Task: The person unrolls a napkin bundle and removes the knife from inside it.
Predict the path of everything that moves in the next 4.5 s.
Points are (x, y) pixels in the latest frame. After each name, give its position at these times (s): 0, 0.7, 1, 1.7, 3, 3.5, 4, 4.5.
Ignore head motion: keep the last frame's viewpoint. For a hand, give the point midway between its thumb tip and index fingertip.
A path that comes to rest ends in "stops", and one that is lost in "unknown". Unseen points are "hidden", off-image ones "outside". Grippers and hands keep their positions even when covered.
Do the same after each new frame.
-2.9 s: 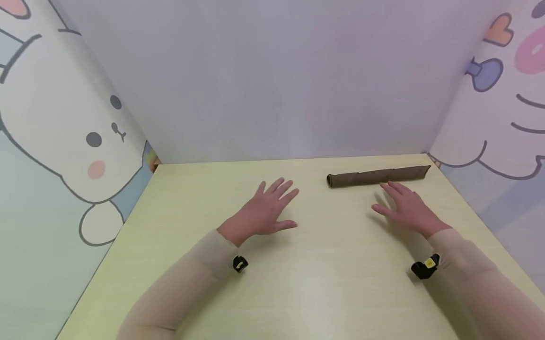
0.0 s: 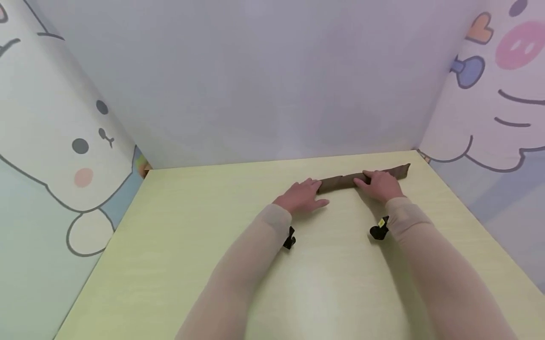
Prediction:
brown rolled cloth napkin: (356, 179) (342, 185) (332, 187) (314, 190) (295, 200) (290, 202) (284, 204) (279, 208)
left hand: (327, 192) (312, 202) (302, 205) (285, 212) (276, 229) (278, 231) (278, 238) (280, 242)
right hand: (362, 175) (347, 181) (337, 182) (320, 185) (297, 196) (289, 196) (281, 197) (271, 201)

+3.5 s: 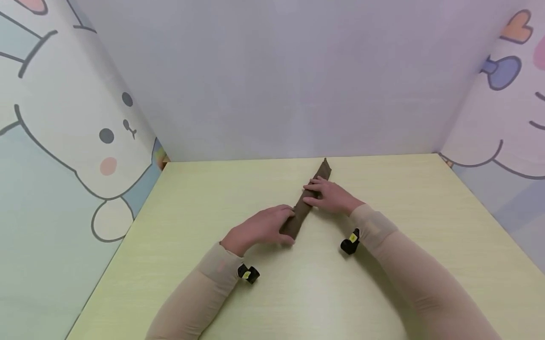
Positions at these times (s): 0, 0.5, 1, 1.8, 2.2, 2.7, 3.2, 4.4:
brown rolled cloth napkin: (307, 200) (302, 202) (296, 206) (296, 206) (296, 206) (295, 207) stops
left hand: (295, 229) (295, 236) (297, 240) (296, 226) (296, 225) (296, 227) stops
right hand: (305, 194) (298, 195) (288, 199) (305, 214) (303, 217) (302, 221) (300, 224) (305, 229)

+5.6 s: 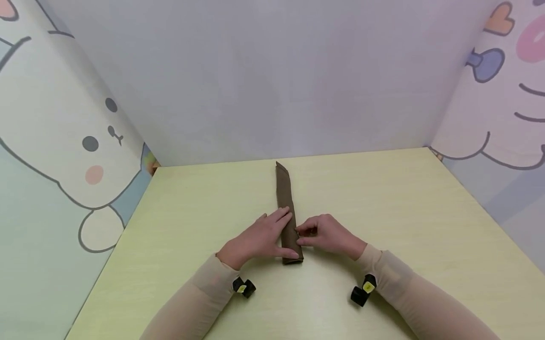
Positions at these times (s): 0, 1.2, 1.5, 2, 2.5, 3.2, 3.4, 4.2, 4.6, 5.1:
right hand: (296, 241) (298, 242) (298, 240) (298, 240) (300, 245) (302, 242) (302, 241) (315, 252) (314, 249) (307, 240)

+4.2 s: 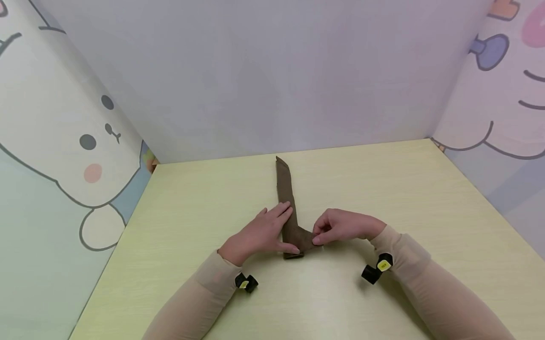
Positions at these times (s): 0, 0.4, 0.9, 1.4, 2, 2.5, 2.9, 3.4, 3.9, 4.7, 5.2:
right hand: (316, 247) (315, 244) (308, 235) (303, 228) (301, 228) (301, 230) (300, 232) (293, 232) (290, 233) unknown

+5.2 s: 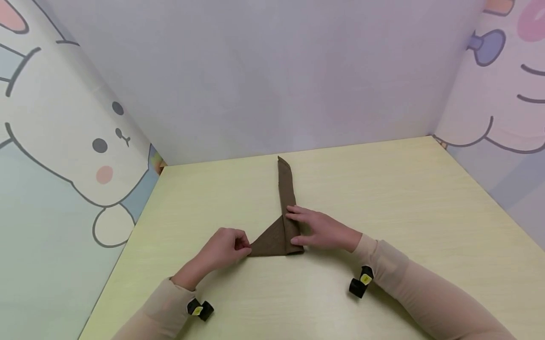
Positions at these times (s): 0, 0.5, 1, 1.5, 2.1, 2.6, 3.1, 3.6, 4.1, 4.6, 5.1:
left hand: (247, 255) (250, 257) (253, 251) (272, 240) (269, 244) (263, 244) stops

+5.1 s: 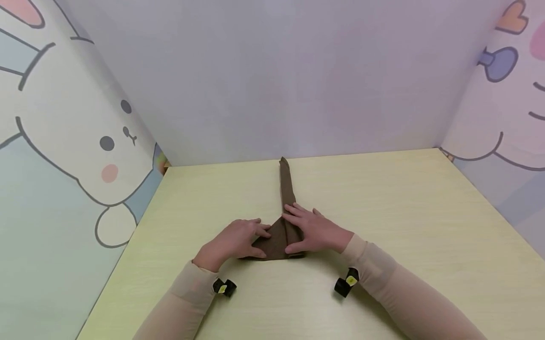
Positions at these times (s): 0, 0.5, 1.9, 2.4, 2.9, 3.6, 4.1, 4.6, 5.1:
left hand: (268, 250) (267, 247) (281, 243) (284, 243) (283, 243) (278, 244) unknown
right hand: (284, 234) (290, 232) (298, 218) (293, 218) unknown

